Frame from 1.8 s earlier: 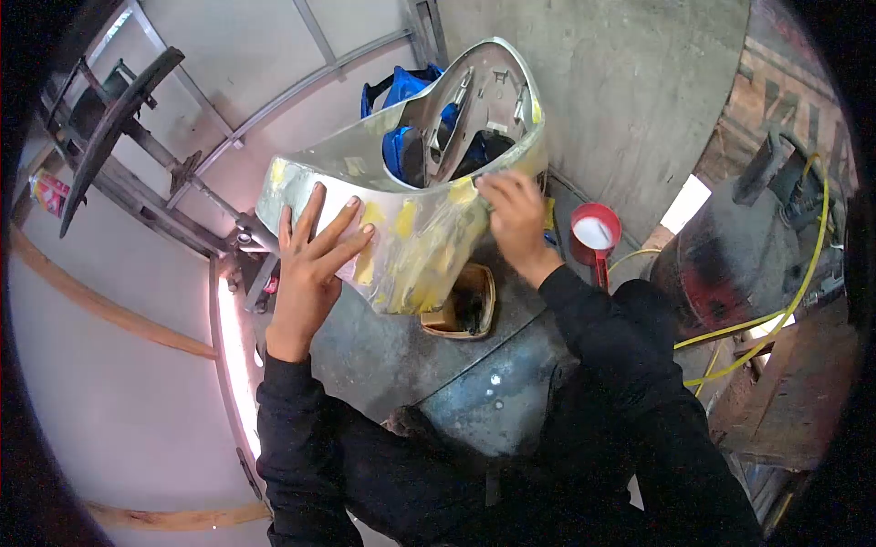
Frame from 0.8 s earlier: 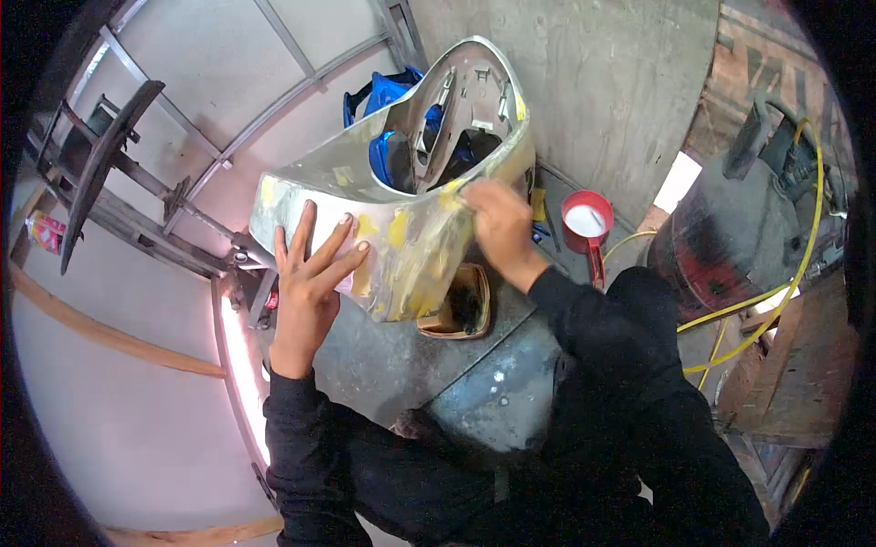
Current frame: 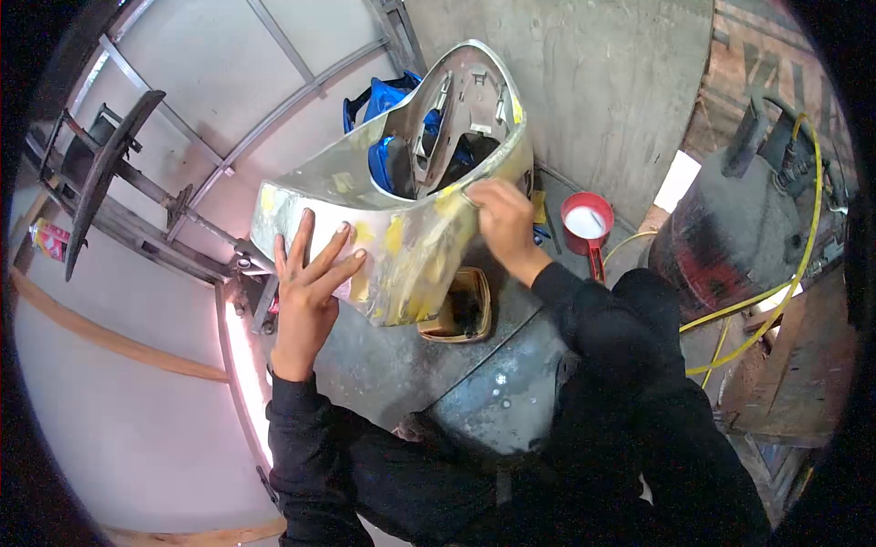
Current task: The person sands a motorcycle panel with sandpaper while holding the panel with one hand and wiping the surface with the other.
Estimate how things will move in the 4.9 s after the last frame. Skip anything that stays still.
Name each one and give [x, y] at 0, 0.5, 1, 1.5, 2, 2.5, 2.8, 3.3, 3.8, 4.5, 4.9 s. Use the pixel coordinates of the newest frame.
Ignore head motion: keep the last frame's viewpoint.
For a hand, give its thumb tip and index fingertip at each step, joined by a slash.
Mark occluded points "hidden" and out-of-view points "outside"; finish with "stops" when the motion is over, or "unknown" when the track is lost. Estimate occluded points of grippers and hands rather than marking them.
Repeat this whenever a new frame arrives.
small folded sandpaper: [471, 194] [462, 203] [450, 220] [436, 232] [435, 229] [430, 228] [460, 200] [456, 205] [447, 216] [459, 214] [446, 222]
right hand: [482, 203]/[471, 196] [473, 212]/[462, 205] [460, 235]/[450, 232] [446, 245]/[436, 242] [453, 242]/[435, 238] [445, 242]/[430, 235] [473, 211]/[460, 201] [464, 214]/[454, 205] [460, 229]/[447, 221] [464, 224]/[453, 220] [461, 231]/[450, 225]

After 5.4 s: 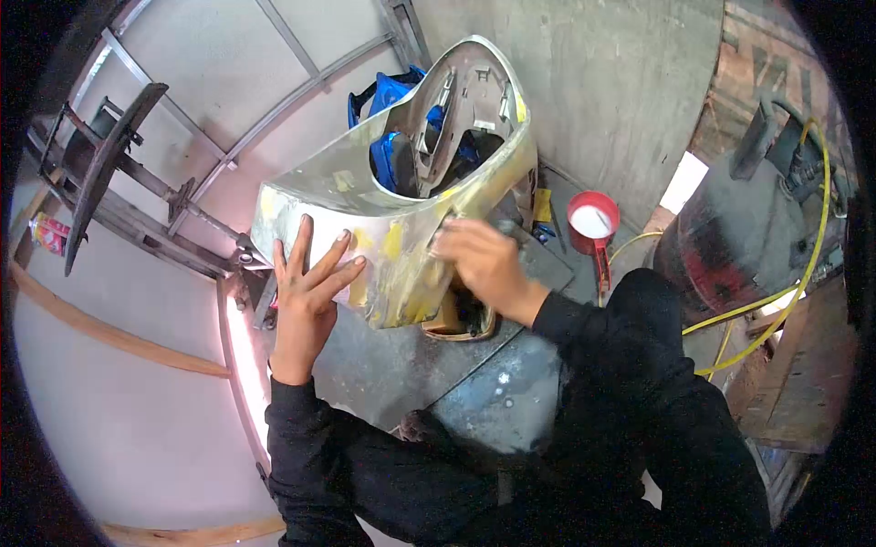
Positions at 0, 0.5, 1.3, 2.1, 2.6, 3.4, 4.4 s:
small folded sandpaper: [443, 234] [452, 229] [446, 230] [455, 219] [447, 220] [445, 220] [456, 214]
right hand: [456, 245]/[443, 241] [452, 252]/[441, 247] [449, 260]/[433, 248] [458, 243]/[443, 231] [448, 248]/[433, 232] [467, 225]/[455, 208] [469, 237]/[457, 220]

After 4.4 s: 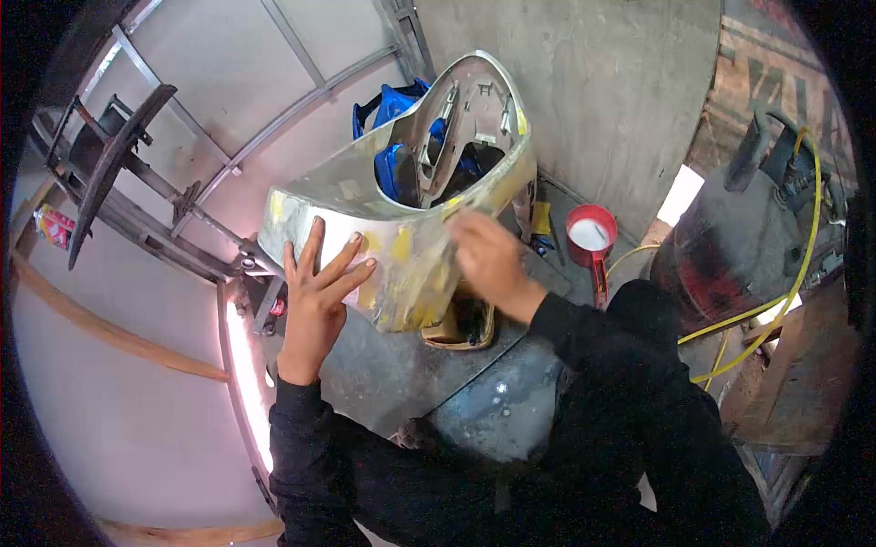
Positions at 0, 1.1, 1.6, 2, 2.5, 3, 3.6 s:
right hand: [466, 245]/[455, 229] [455, 267]/[439, 256] [468, 246]/[454, 233] [474, 239]/[459, 228] [457, 264]/[442, 251] [455, 260]/[438, 248] [466, 252]/[453, 239]

